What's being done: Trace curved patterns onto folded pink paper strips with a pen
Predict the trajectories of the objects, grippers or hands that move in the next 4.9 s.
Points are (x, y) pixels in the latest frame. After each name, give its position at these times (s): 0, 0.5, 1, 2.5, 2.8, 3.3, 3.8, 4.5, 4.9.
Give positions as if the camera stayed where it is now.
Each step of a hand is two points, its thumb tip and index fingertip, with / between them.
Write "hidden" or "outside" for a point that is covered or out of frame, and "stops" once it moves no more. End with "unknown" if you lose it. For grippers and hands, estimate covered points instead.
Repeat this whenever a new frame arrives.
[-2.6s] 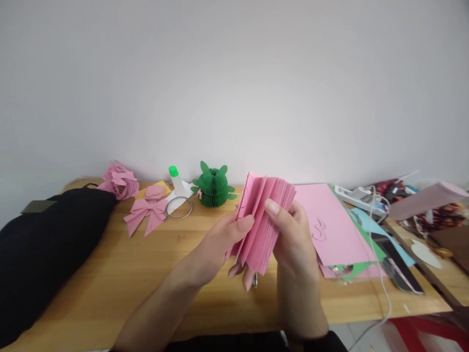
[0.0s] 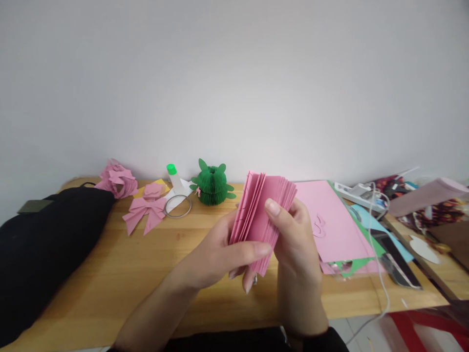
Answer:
left hand: (273, 244)/(267, 249) (274, 240)/(265, 258) (274, 239)/(267, 248) (269, 238)/(263, 254) (267, 238)/(263, 250) (272, 239)/(266, 249) (272, 241)/(264, 248) (268, 237)/(264, 245) (264, 236)/(262, 257)

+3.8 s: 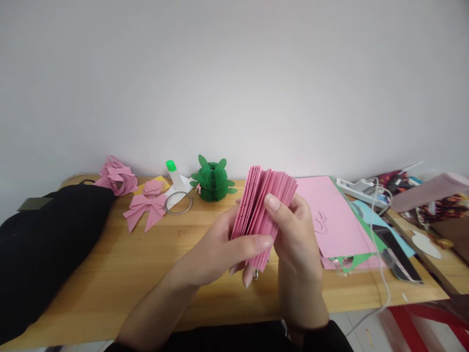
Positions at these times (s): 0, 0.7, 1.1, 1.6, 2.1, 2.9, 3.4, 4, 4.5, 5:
left hand: (274, 238)/(266, 245) (270, 234)/(266, 241) (266, 233)/(264, 254) (268, 233)/(263, 243) (266, 233)/(265, 248) (267, 232)/(263, 248) (269, 228)/(265, 244) (277, 232)/(271, 231) (282, 237)/(277, 225) (281, 236)/(277, 226)
right hand: (262, 192)/(258, 198) (266, 191)/(260, 200) (270, 192)/(265, 202) (268, 192)/(265, 204) (268, 192)/(267, 205) (267, 191)/(264, 205) (272, 188)/(267, 204) (266, 191)/(264, 200) unknown

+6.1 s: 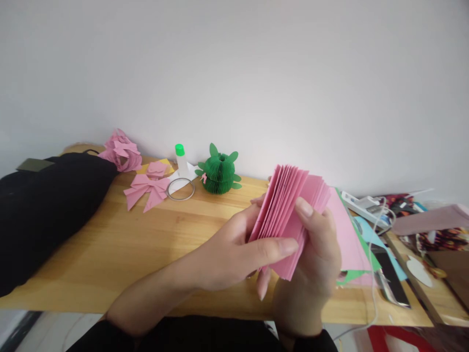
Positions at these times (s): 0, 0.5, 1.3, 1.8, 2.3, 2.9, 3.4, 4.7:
stack of folded pink paper strips: (288, 218) (288, 219) (285, 218) (285, 216) (285, 216) (286, 216) (295, 229) (294, 228)
left hand: (299, 249)/(292, 238) (296, 245)/(292, 237) (290, 242)/(281, 241) (299, 241)/(286, 250) (296, 238)/(286, 233) (298, 241)/(285, 245) (283, 222)/(307, 213) (290, 225)/(304, 233)

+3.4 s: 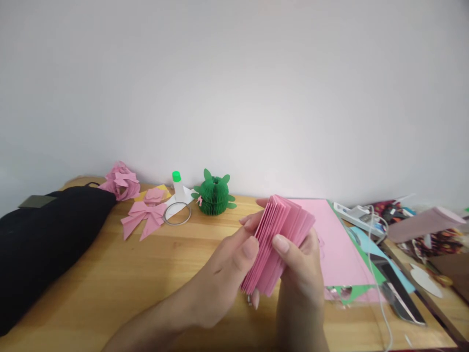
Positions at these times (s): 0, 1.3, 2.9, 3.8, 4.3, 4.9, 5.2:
stack of folded pink paper strips: (276, 242) (275, 241) (275, 238) (269, 231) (268, 228) stops
left hand: (261, 236)/(288, 226) (268, 238)/(288, 246) unknown
right hand: (271, 235)/(264, 210) (271, 236)/(258, 207) (264, 232)/(261, 220) (268, 214)/(264, 222) (267, 208)/(264, 222) (267, 207)/(258, 219) (268, 205)/(258, 218)

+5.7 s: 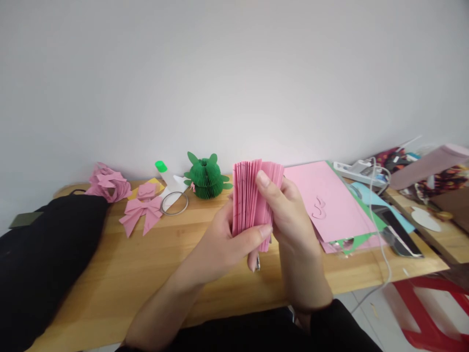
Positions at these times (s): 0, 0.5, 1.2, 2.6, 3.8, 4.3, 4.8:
left hand: (270, 226)/(262, 232) (270, 224)/(262, 239) (266, 224)/(259, 241) (266, 228)/(264, 242) (266, 227)/(264, 242) (265, 228)/(263, 241) (270, 232)/(262, 233)
right hand: (256, 169)/(252, 198) (254, 170)/(246, 188) (257, 171)/(248, 186) (252, 171)/(253, 194) (248, 173)/(253, 198) (248, 172)/(255, 200) (247, 174)/(256, 203)

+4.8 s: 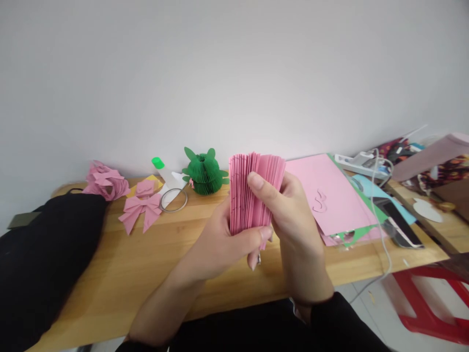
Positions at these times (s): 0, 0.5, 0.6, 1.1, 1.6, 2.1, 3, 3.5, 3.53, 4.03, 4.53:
left hand: (271, 229)/(262, 230) (268, 228)/(262, 234) (267, 229)/(262, 234) (265, 231)/(262, 237) (265, 229)/(258, 237) (266, 227)/(257, 231) (270, 226)/(255, 247) stops
right hand: (245, 169)/(255, 200) (243, 167)/(251, 191) (245, 167)/(251, 190) (244, 166)/(250, 188) (245, 170)/(254, 187) (244, 168)/(256, 192) (250, 163)/(254, 187) (250, 165)/(257, 191) (250, 164)/(257, 190) (245, 166)/(254, 189) (257, 160)/(248, 181)

